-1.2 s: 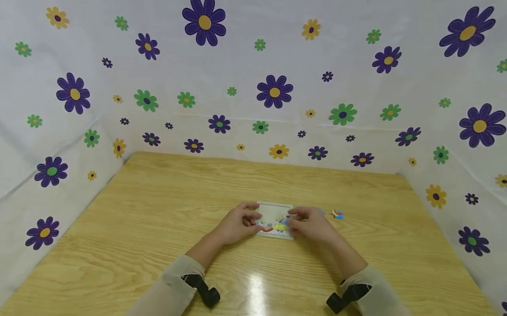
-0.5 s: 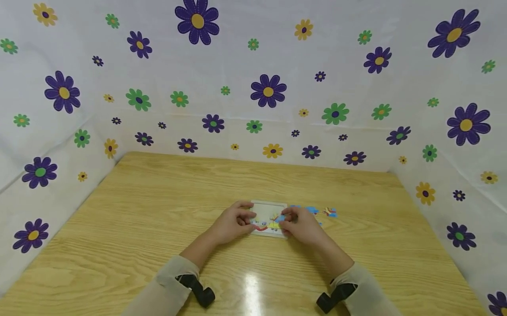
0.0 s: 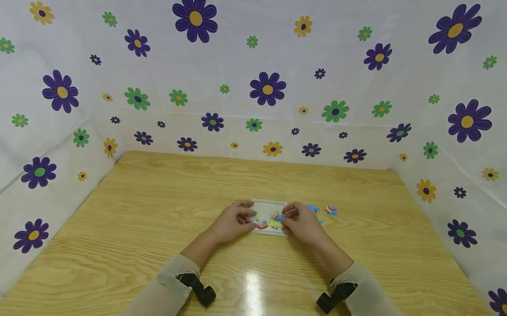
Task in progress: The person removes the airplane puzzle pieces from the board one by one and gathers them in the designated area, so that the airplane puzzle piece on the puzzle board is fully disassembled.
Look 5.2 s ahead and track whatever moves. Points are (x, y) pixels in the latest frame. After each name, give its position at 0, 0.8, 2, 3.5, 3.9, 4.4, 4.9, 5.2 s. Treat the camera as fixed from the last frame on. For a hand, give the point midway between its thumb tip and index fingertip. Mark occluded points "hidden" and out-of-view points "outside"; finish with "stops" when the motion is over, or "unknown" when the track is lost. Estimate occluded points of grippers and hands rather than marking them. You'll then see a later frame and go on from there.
blue and yellow puzzle piece: (278, 217) (278, 217) (300, 213) (333, 220) (333, 222) hidden hidden hidden
right hand: (283, 214) (283, 213) (305, 209) (334, 219) (331, 218) (316, 212) (297, 214) (288, 213)

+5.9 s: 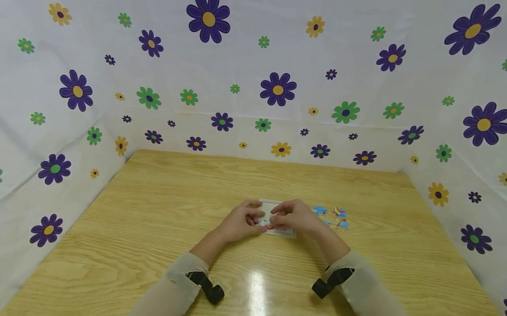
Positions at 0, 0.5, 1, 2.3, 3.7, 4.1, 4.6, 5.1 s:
white corner puzzle piece with red patch: (264, 226) (262, 222) (264, 223) (294, 228) (303, 235) (302, 236) hidden hidden
right hand: (272, 214) (266, 217) (268, 217) (296, 220) (302, 231) (300, 229) (285, 222) (278, 225)

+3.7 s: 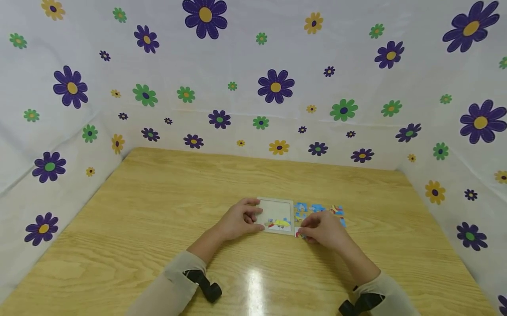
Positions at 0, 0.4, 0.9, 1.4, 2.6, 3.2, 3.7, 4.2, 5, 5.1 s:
white, red and yellow edge puzzle piece: (273, 224) (273, 224) (273, 224) (271, 223) (284, 225) (303, 228) (319, 230) (321, 234) stops
right hand: (299, 228) (297, 227) (283, 220) (276, 222) (290, 220) (306, 222) (320, 224) (323, 229) (318, 222) (313, 221)

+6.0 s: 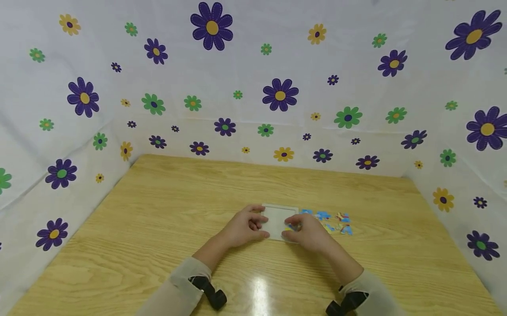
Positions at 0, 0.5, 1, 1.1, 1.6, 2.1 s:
white corner puzzle piece with yellow patch: (291, 229) (290, 231) (291, 231) (292, 231) (306, 228) (330, 231)
right hand: (284, 226) (286, 229) (289, 226) (291, 225) (307, 222) (330, 228)

